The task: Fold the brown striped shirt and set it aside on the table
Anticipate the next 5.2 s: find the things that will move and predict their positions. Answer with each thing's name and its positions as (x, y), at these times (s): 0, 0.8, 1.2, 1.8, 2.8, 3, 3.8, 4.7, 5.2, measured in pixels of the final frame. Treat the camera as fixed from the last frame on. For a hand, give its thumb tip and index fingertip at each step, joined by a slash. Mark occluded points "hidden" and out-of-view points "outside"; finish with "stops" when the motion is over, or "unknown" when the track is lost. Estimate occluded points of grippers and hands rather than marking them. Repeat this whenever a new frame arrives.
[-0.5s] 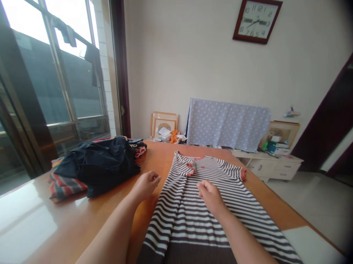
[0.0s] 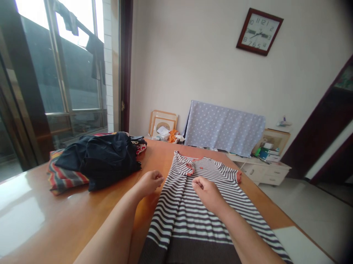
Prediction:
brown and white striped shirt: (200, 205) (198, 196) (198, 193) (191, 194) (190, 199) (189, 200) (190, 199) (190, 193) (187, 192)
left hand: (164, 179)/(162, 182) (144, 163)/(143, 169) (143, 163)/(142, 170) (142, 163)/(142, 170) (127, 157)/(129, 161) (127, 158)/(129, 161) (133, 161)/(133, 164) (158, 165)/(157, 170) (144, 166)/(145, 167)
right hand: (194, 184)/(193, 186) (183, 162)/(186, 165) (167, 153)/(167, 153) (155, 165)/(157, 168) (141, 183)/(144, 187) (134, 207)/(139, 212) (120, 263)/(124, 231) (150, 230)/(145, 234) (159, 159)/(160, 161)

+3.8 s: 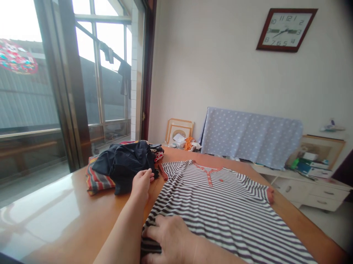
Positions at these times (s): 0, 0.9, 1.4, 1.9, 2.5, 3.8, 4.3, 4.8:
brown and white striped shirt: (210, 214) (212, 206) (204, 203) (203, 200) (206, 202) (209, 203) (209, 202) (208, 199)
left hand: (152, 169)/(152, 171) (175, 174)/(174, 178) (162, 173)/(163, 174) (157, 175)/(157, 174) (170, 177)/(172, 176) (179, 187)/(178, 177) (181, 188)/(179, 182) (180, 186)/(179, 180)
right hand: outside/(144, 238) (169, 243)/(164, 246) (177, 167)/(177, 169) (159, 168)/(162, 168) (167, 158)/(167, 159) (189, 160)/(190, 162) (189, 158)/(190, 159) (187, 166)/(188, 166)

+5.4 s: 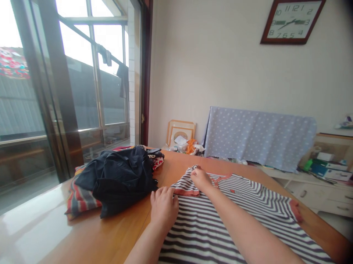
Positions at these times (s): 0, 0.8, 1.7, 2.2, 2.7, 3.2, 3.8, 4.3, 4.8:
brown and white striped shirt: (216, 219) (226, 232) (221, 226) (221, 223) (219, 223) (219, 223) (219, 221) (219, 224) (219, 224)
left hand: (176, 198)/(178, 193) (175, 198)/(177, 197) (166, 194)/(168, 195) (176, 200)/(174, 192) (176, 198)/(171, 188) (175, 198)/(173, 196) (174, 198)/(175, 199) (175, 200)/(176, 201) (174, 198)/(175, 198)
right hand: (194, 176)/(192, 178) (201, 198)/(198, 196) (191, 187)/(194, 187) (185, 163)/(184, 164) (176, 163)/(176, 163) (172, 181)/(173, 182) (160, 180)/(162, 180) (174, 176)/(173, 177) unknown

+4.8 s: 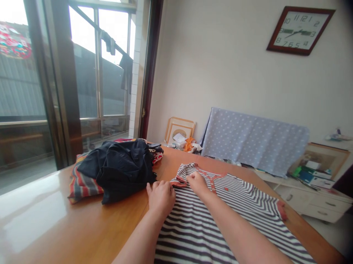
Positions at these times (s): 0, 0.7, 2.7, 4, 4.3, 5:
left hand: (172, 190)/(173, 191) (180, 197)/(179, 188) (184, 197)/(179, 187) (183, 201)/(180, 189) (183, 201)/(178, 191) (182, 199)/(177, 188)

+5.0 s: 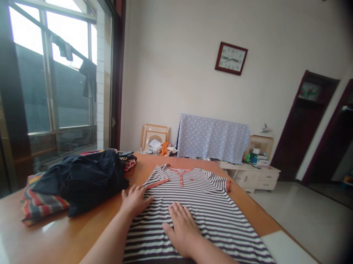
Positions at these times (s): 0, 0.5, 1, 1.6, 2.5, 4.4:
left hand: (152, 196)/(148, 189) (141, 181)/(140, 190) (155, 208)/(152, 204) (159, 214)/(152, 207) (186, 196)/(182, 197) (185, 199)/(182, 199)
right hand: (165, 223)/(169, 206) (166, 224)/(170, 206) (166, 224)/(171, 205) (202, 212)/(202, 202) (216, 217)/(217, 204) (227, 179)/(229, 180)

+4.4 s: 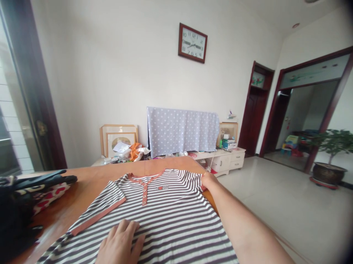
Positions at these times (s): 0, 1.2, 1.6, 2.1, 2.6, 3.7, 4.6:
brown and white striped shirt: (150, 224) (150, 233) stops
left hand: (141, 235)/(140, 232) (140, 236)/(138, 234) (140, 237)/(138, 234) (138, 239)/(137, 236) (137, 240)/(136, 237) (142, 241)/(137, 239) (75, 255)/(83, 254)
right hand: (202, 176)/(204, 176) (187, 180)/(188, 184) (189, 190)/(189, 192) (183, 195)/(181, 191) (175, 220)/(174, 212) (177, 232)/(178, 231) (180, 233)/(179, 228)

